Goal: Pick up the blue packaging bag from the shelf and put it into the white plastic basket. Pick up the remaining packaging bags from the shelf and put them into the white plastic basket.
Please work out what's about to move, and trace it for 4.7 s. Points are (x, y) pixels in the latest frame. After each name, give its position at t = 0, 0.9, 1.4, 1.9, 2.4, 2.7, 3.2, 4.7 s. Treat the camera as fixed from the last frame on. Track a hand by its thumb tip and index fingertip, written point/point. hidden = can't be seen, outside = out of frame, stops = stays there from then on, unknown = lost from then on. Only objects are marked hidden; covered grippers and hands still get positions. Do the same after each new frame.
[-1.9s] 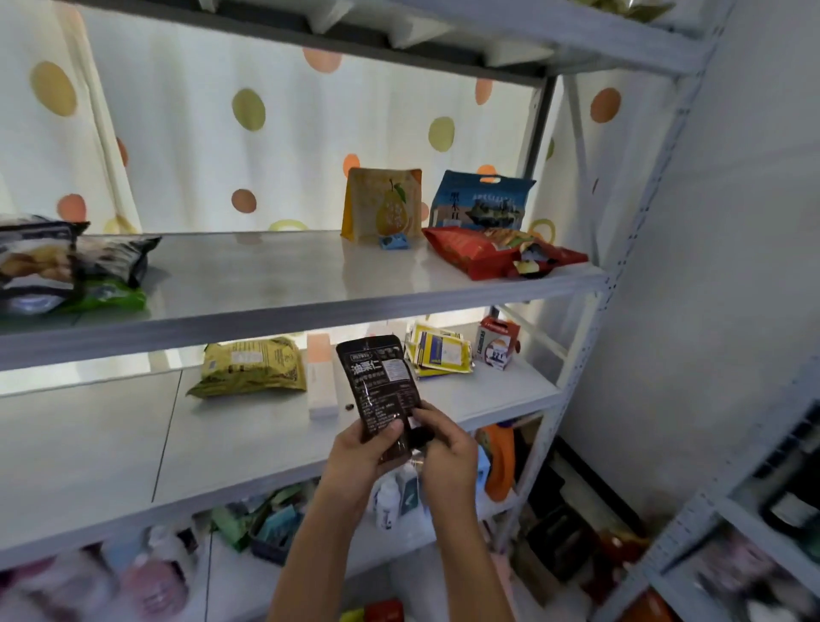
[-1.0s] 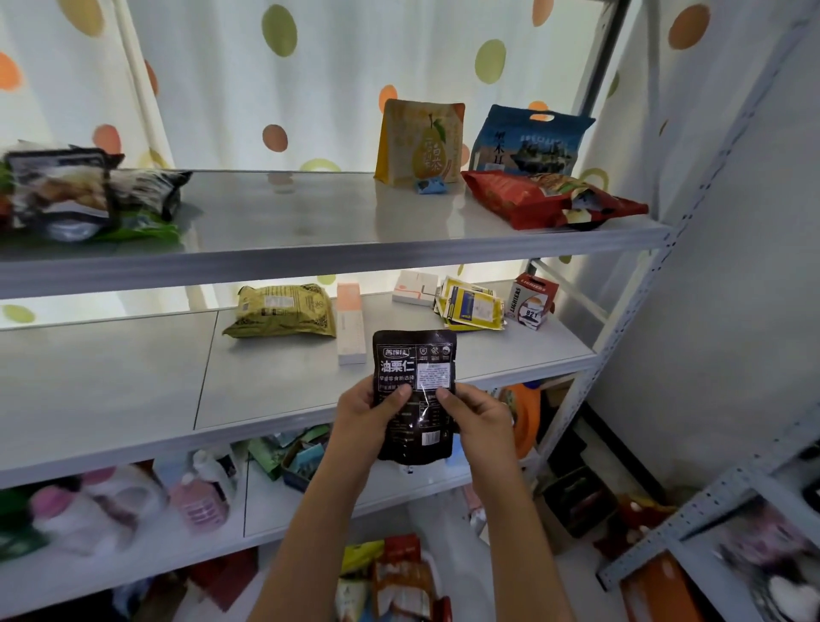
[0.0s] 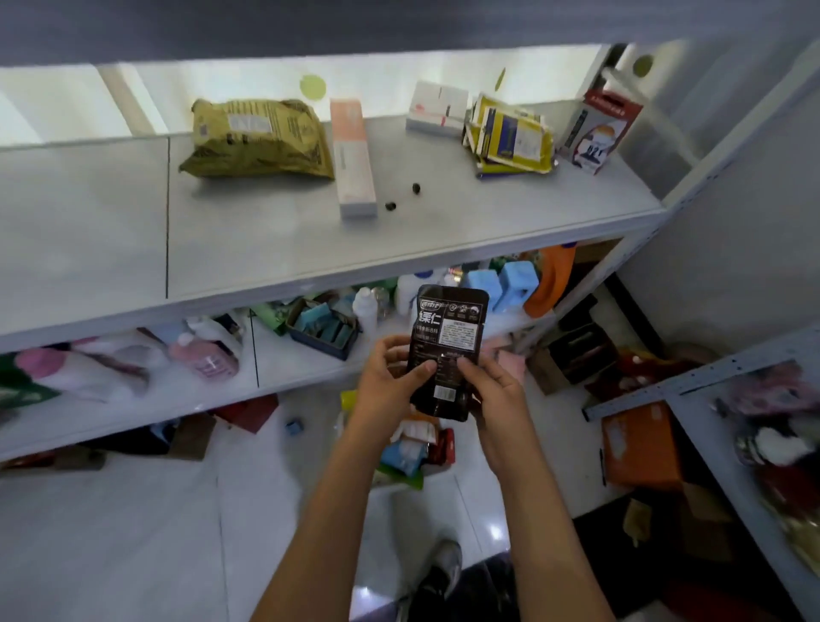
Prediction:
dark chestnut snack pouch: (445, 351) (387, 453) (371, 441) stops
bright red snack pouch: outside outside outside outside outside outside outside (571, 68)
left hand: (431, 362)/(412, 343) (379, 458)/(382, 457) (365, 446)/(358, 442) (405, 410)/(408, 402) (666, 124)/(708, 108) outside outside (547, 145)/(533, 67)
right hand: (460, 361)/(451, 354) (394, 456)/(400, 446) (380, 449)/(381, 450) (438, 426)/(438, 413) (653, 228)/(659, 191) (750, 20)/outside outside (558, 130)/(579, 112)

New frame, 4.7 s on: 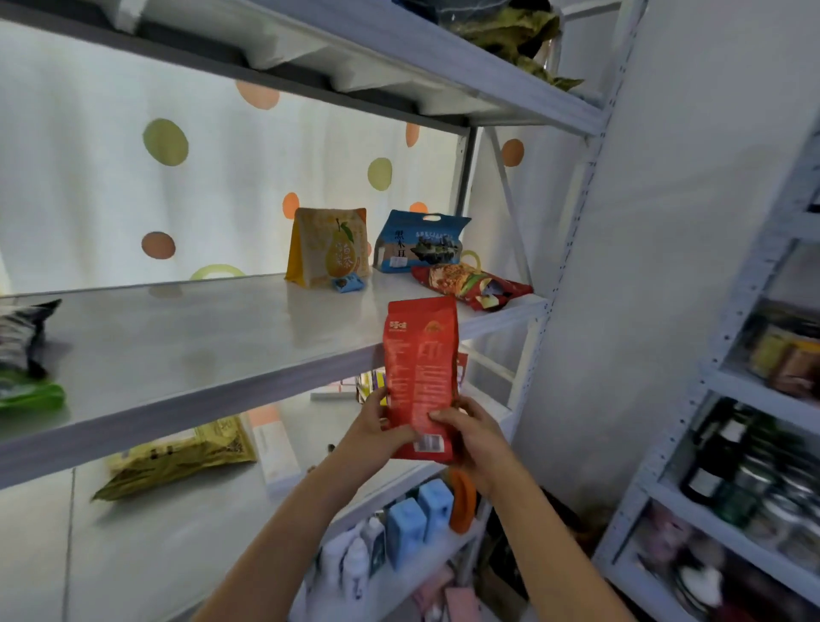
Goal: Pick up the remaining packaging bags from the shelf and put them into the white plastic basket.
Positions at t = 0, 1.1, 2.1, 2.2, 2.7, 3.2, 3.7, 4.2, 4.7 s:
bright red snack pouch: (422, 377) outside outside outside outside outside stops
left hand: (426, 427)/(404, 388) outside outside outside outside outside outside (503, 496)/(501, 467) (507, 317)/(505, 298)
right hand: (428, 416)/(434, 400) outside outside outside outside outside outside (522, 545)/(521, 523) (546, 351)/(540, 324)

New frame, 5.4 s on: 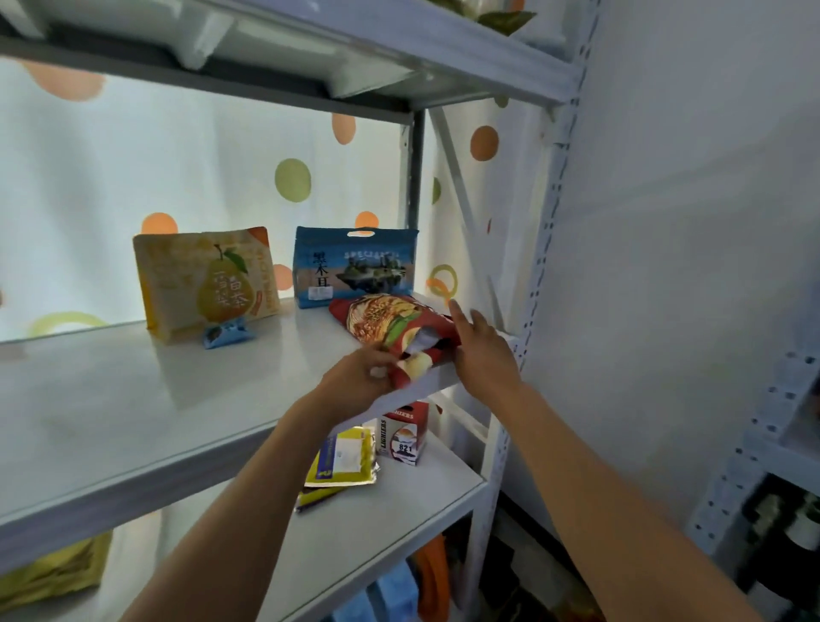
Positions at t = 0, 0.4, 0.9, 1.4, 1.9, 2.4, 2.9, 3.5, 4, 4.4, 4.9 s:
dark red noodle bag: (397, 328) (397, 325) (397, 337) (340, 381) outside outside outside outside outside outside outside
left hand: (403, 377)/(405, 365) (385, 370)/(395, 368) (387, 378)/(374, 363) (326, 428)/(272, 374) outside/(134, 597) outside outside outside outside outside outside
right hand: (458, 344)/(455, 300) (448, 346)/(437, 338) (426, 362)/(420, 366) (399, 355)/(389, 366) (253, 551)/(238, 609) outside outside outside outside outside outside

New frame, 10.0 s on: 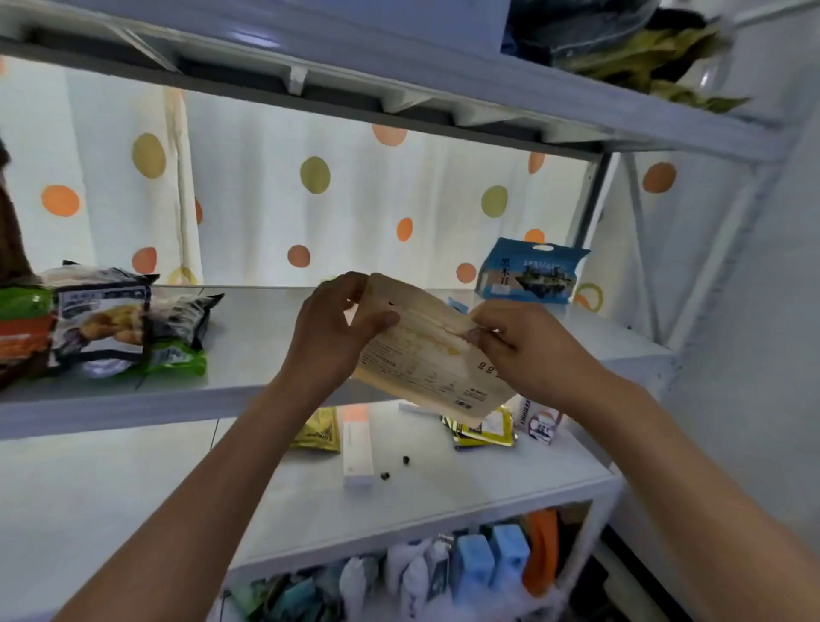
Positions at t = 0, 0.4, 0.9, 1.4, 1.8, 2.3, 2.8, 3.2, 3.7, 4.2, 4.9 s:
yellow pear-print pouch: (429, 349) (498, 575) outside outside outside outside outside hidden hidden hidden hidden
left hand: (395, 313)/(381, 297) (463, 531)/(459, 541) outside/(414, 618) outside outside outside (587, 565)/(595, 546) (557, 371)/(565, 350) (535, 318)/(537, 302) (543, 280)/(546, 272) (525, 282)/(535, 283)
right hand: (470, 327)/(463, 337) (545, 582)/(564, 601) outside outside outside outside (602, 606)/(592, 578) (618, 416)/(601, 385) (590, 328)/(571, 305) (587, 273)/(579, 253) (555, 266)/(550, 268)

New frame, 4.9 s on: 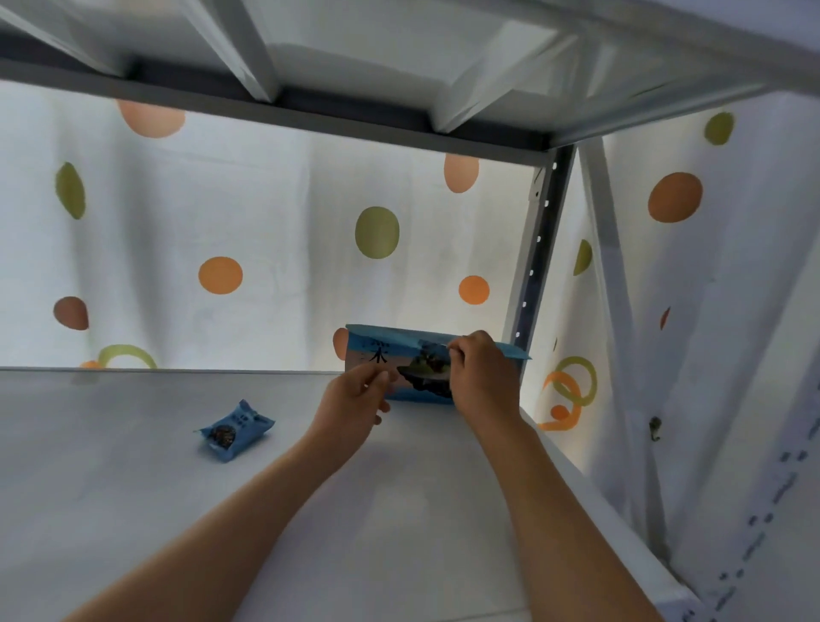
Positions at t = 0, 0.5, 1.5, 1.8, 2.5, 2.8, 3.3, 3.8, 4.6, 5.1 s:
blue bag with handle slot: (429, 364) (397, 369) (397, 378) (402, 370) (435, 392) (436, 388) (399, 451) outside hidden hidden
left hand: (383, 375)/(399, 379) (366, 360)/(373, 367) (385, 358)/(381, 380) (376, 374)/(376, 391) (386, 350)/(400, 360) (409, 378)/(413, 397) (420, 405)/(432, 394) unknown
right hand: (454, 343)/(450, 345) (392, 364)/(390, 366) (415, 346)/(405, 360) (434, 289)/(431, 299) (434, 357)/(454, 366) (500, 383)/(499, 383) (470, 416)/(468, 431) unknown

